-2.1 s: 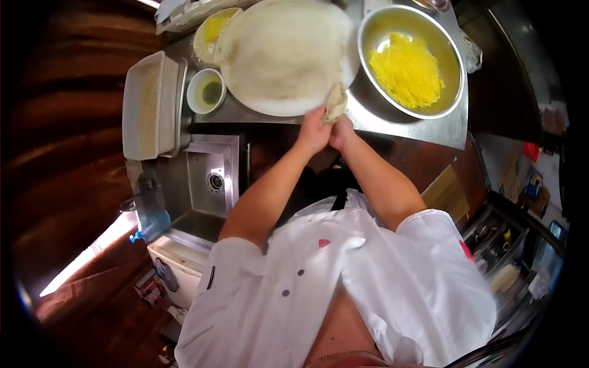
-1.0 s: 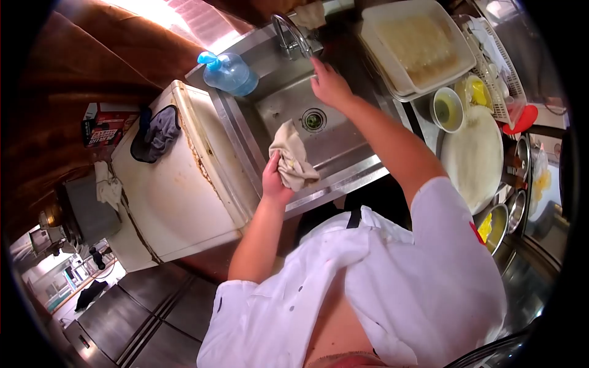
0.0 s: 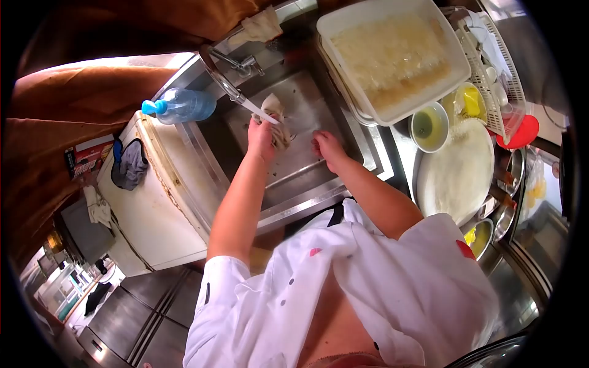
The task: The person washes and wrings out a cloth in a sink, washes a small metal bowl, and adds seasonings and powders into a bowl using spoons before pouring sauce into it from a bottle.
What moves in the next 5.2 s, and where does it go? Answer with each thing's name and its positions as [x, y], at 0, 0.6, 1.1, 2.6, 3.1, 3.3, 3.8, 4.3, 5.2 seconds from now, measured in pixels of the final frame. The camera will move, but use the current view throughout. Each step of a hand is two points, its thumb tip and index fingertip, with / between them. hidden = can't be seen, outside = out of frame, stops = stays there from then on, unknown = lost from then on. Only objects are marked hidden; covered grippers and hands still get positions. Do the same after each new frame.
beige dishcloth: [275, 120] [294, 129] [284, 112] [274, 128] [278, 130] [286, 127] [296, 126] [262, 124] [279, 125]
left hand: [272, 115]/[271, 111] [283, 111]/[279, 108] [274, 113]/[275, 107] [264, 113]/[278, 112] [260, 132]/[268, 133] [273, 128]/[284, 126] [287, 112]/[294, 113] [272, 121]/[272, 119] [277, 114]/[280, 116]
right hand: [314, 132]/[312, 135] [306, 110]/[299, 114] [291, 114]/[283, 114] [299, 117]/[292, 125] [291, 108]/[280, 111] [284, 110]/[279, 110] [306, 108]/[299, 113] [273, 116]/[266, 121] [278, 110]/[270, 115]

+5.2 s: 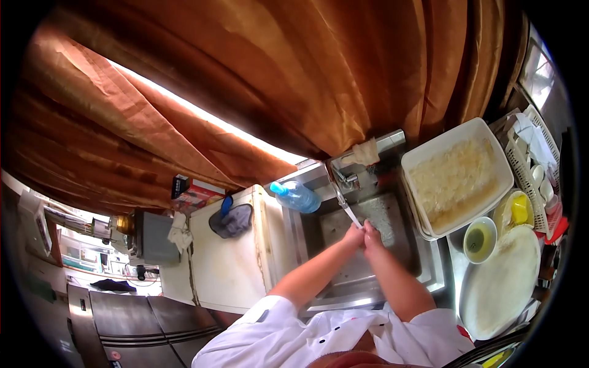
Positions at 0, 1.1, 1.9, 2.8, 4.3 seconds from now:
left hand: [364, 224]/[365, 227] [359, 239]/[355, 238] [351, 247]/[348, 249] [354, 231]/[353, 234] [353, 260]/[347, 265]
right hand: [365, 221]/[358, 223] [359, 221]/[353, 224] [379, 218]/[366, 222] [349, 228]/[347, 231] [358, 230]/[359, 232]

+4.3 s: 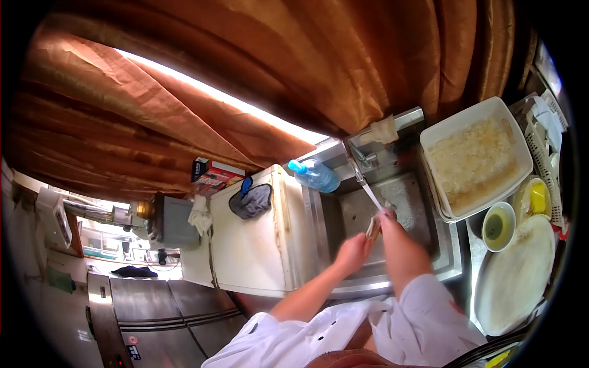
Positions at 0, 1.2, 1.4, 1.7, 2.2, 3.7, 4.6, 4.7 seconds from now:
beige dishcloth: [376, 224] [365, 220] [369, 218] [411, 211] [396, 209] [388, 236] [387, 240] [381, 242]
brown satin curtain panel: [327, 55] [327, 55] [327, 55] [327, 55] [327, 55] [327, 55] [324, 28] [344, 14]
left hand: [370, 240]/[364, 245] [353, 222]/[356, 213] [349, 224]/[346, 224] [383, 202]/[394, 208] [384, 203]/[390, 208] [386, 225]/[395, 233] [390, 228]/[391, 231] [383, 230]/[386, 232]
right hand: [378, 211]/[379, 213] [395, 210]/[378, 219] [396, 195]/[386, 204] [376, 214]/[374, 219] [386, 203]/[381, 212] [389, 218]/[390, 223] [268, 106]/[281, 105] [289, 89]/[296, 91]

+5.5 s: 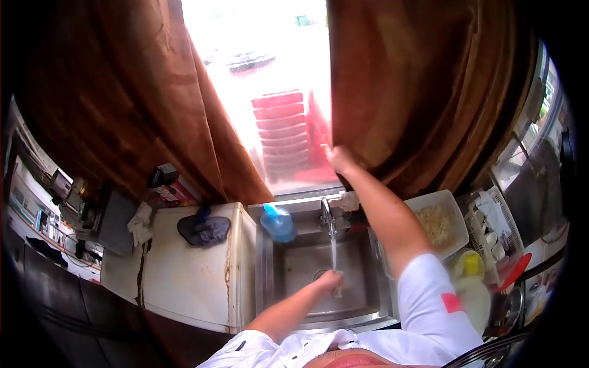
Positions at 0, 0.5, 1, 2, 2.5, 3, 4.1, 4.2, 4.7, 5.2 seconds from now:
beige dishcloth: [338, 288] [328, 294] hidden hidden hidden [315, 297] [336, 282] [338, 281] [322, 265] [326, 249]
brown satin curtain panel: [419, 97] [351, 90] [350, 87] [285, 120] [311, 120] [306, 121] [384, 95] stops
left hand: [341, 279]/[344, 281] [334, 286]/[332, 290] [353, 286]/[354, 287] [334, 287]/[337, 287] [330, 285]/[333, 284] [321, 287]/[323, 287] [338, 273]/[341, 271] [341, 272]/[344, 269] [303, 270]/[299, 261] [338, 259]/[346, 262]
right hand: [321, 144]/[331, 158] [234, 172]/[249, 180] [200, 206]/[214, 210] [173, 190]/[185, 193] [198, 149]/[200, 151] [198, 160]/[210, 168] [357, 246]/[351, 249] [351, 265]/[343, 269] [349, 250]/[342, 255] [328, 259]/[324, 266]

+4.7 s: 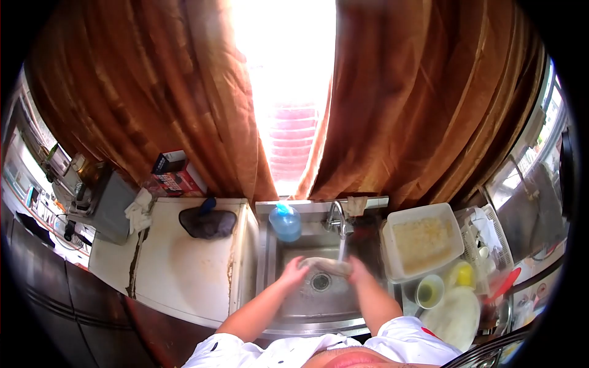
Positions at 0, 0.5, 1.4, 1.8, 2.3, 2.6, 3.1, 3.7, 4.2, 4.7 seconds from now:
beige dishcloth: [326, 266] [331, 251] [331, 270] [343, 271] [333, 261] [319, 264] [332, 269] [342, 265] [328, 260] [345, 264]
left hand: [309, 270]/[304, 260] [340, 262]/[348, 265] [339, 256]/[342, 259] [349, 263]/[351, 261] [317, 263]/[309, 262] [327, 254]/[337, 258] [338, 259]/[343, 259] [341, 279]/[345, 260] [323, 257]/[335, 261] [331, 257]/[337, 258]
right hand: [351, 254]/[344, 258] [335, 259]/[329, 267] [343, 250]/[337, 260] [353, 251]/[345, 257] [346, 238]/[339, 246] [329, 251]/[319, 263] [340, 252]/[338, 256] [344, 244]/[335, 252] [330, 247]/[324, 255] [331, 264]/[328, 269]

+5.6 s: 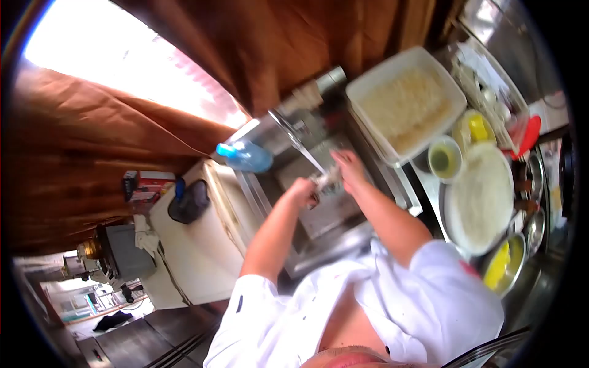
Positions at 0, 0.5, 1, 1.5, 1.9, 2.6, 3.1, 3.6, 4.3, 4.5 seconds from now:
beige dishcloth: [324, 182] [331, 179] [317, 175] [311, 190] [312, 189] [326, 172] [314, 163] [323, 167] [333, 174] [332, 173]
left hand: [315, 187]/[316, 189] [324, 163]/[327, 162] [315, 180]/[311, 159] [307, 196]/[304, 179] [307, 195]/[305, 178] [324, 178]/[329, 163] [306, 164]/[320, 160] [311, 162]/[320, 163] [330, 171]/[324, 164] [333, 178]/[329, 169]
right hand: [334, 153]/[337, 155] [336, 190]/[335, 182] [346, 164]/[342, 162] [345, 165]/[334, 161] [339, 167]/[328, 158] [332, 156]/[318, 163] [306, 174]/[311, 173] [308, 172]/[311, 172] [344, 154]/[330, 168] [335, 158]/[325, 167]

